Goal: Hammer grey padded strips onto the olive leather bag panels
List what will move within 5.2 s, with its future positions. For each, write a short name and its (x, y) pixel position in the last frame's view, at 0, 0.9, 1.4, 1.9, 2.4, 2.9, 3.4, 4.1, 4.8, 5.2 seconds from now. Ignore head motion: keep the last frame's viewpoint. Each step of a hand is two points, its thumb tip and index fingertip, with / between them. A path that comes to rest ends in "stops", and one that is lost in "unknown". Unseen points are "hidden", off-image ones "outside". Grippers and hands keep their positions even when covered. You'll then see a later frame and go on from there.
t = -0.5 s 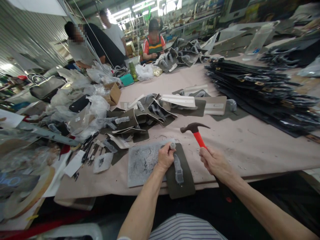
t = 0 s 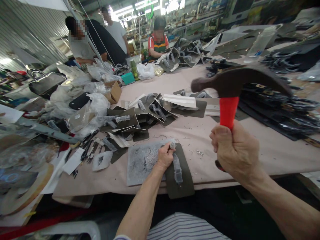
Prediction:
red-handled claw hammer: (227, 117) (207, 156) (207, 156) (207, 156) (207, 156) (207, 156) (207, 156) (207, 156) (211, 159) (202, 149)
metal punch tool: (172, 147) (168, 144) (162, 148) (157, 152) (157, 146) (156, 144) (164, 144) (164, 145) (168, 148) (169, 147)
olive panel with grey strip: (179, 171) (177, 164) (157, 148) hidden hidden hidden hidden hidden hidden hidden
olive panel with grey strip: hidden hidden hidden (132, 135) (142, 130) (178, 172) (176, 171) (174, 168) (177, 172) (177, 172)
right hand: (212, 132)/(210, 138) (177, 171)/(170, 167) (169, 140)/(163, 134) (136, 136)/(137, 129) (151, 124)/(156, 130) (185, 185)/(184, 186) (185, 185)/(185, 188) (172, 179)/(168, 168) (209, 162)/(210, 159) (200, 151)/(202, 158)

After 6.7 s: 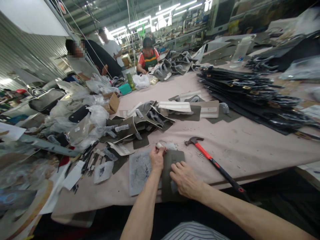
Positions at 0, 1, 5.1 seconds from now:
metal punch tool: (159, 146) (167, 148) (165, 147)
olive panel with grey strip: (174, 175) (181, 174) hidden
left hand: (165, 147)/(164, 148) (171, 150)/(170, 147) (167, 150)/(168, 148)
right hand: (178, 182)/(174, 179) (182, 162)/(182, 156) (148, 122)/(150, 125)

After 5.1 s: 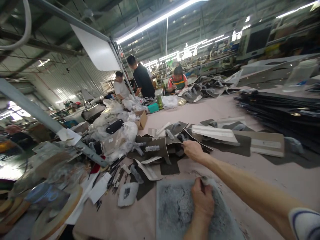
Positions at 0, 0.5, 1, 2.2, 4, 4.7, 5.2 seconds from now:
red-handled claw hammer: hidden (310, 226) (310, 226) (310, 226) hidden (293, 228) (293, 228)
metal punch tool: (205, 182) (197, 185) (188, 189) (207, 183) (213, 189) stops
olive panel with grey strip: (178, 148) (215, 182) (232, 210) (234, 235) (237, 237) (234, 237) (231, 234)
left hand: (209, 187)/(209, 184) (204, 186)/(201, 178) (192, 170)/(186, 167) (215, 185)/(210, 183) (216, 194)/(218, 190) (219, 196)/(215, 184) (220, 194)/(219, 184)

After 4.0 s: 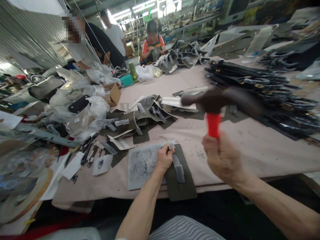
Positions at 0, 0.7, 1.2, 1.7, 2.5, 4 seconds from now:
red-handled claw hammer: hidden (214, 160) (214, 160) (214, 160) (214, 160) (209, 146)
metal punch tool: (171, 147) (170, 147) (171, 146) (149, 136) (167, 145) (174, 148)
olive panel with grey strip: (181, 173) (179, 173) (178, 172) (176, 166) (180, 174) (182, 173)
left hand: (173, 150)/(175, 147) (174, 151)/(173, 143) (175, 149)/(175, 143) (156, 135)/(152, 134) (172, 147)/(169, 145) (175, 151)/(177, 149)

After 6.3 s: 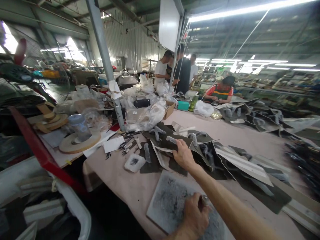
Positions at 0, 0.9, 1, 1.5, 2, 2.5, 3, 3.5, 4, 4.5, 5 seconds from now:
metal punch tool: hidden (191, 189) (193, 191) (219, 201) (220, 202) (225, 210) (225, 211) (224, 209) (210, 186) (221, 196) (217, 201)
olive panel with grey strip: (171, 141) outside outside outside outside outside outside outside outside outside outside
right hand: (175, 149)/(175, 140) outside/(242, 228) outside/(235, 237) outside/(231, 239) outside outside outside outside outside outside/(239, 239) outside/(233, 231)

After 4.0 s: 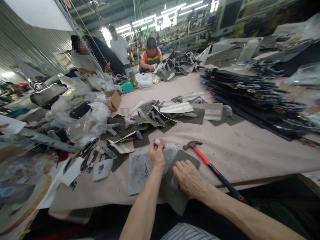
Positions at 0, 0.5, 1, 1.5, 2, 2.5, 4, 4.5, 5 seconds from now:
red-handled claw hammer: (209, 164) (209, 164) (209, 164) (207, 161) (202, 148) (229, 111) (184, 153) stops
metal punch tool: (157, 143) (161, 144) (166, 147) (167, 148) (171, 149) (171, 150) (162, 150) (155, 151) (147, 153)
olive panel with grey strip: (178, 181) (182, 169) (180, 174) (181, 175) (181, 175) (181, 175) hidden hidden hidden
olive panel with grey strip: hidden hidden hidden hidden hidden hidden (116, 150) (120, 144) hidden
left hand: (163, 141)/(160, 142) (167, 147)/(165, 145) (170, 148)/(169, 147) (171, 150)/(171, 148) (172, 153)/(174, 150) (172, 153)/(174, 152) (166, 151)/(165, 150) unknown
right hand: (180, 172)/(177, 173) (178, 162)/(181, 159) (178, 164)/(178, 156) (205, 161)/(208, 162) (198, 150)/(201, 158) (212, 130)/(210, 136) (109, 182)/(104, 176) (125, 144)/(128, 146) unknown

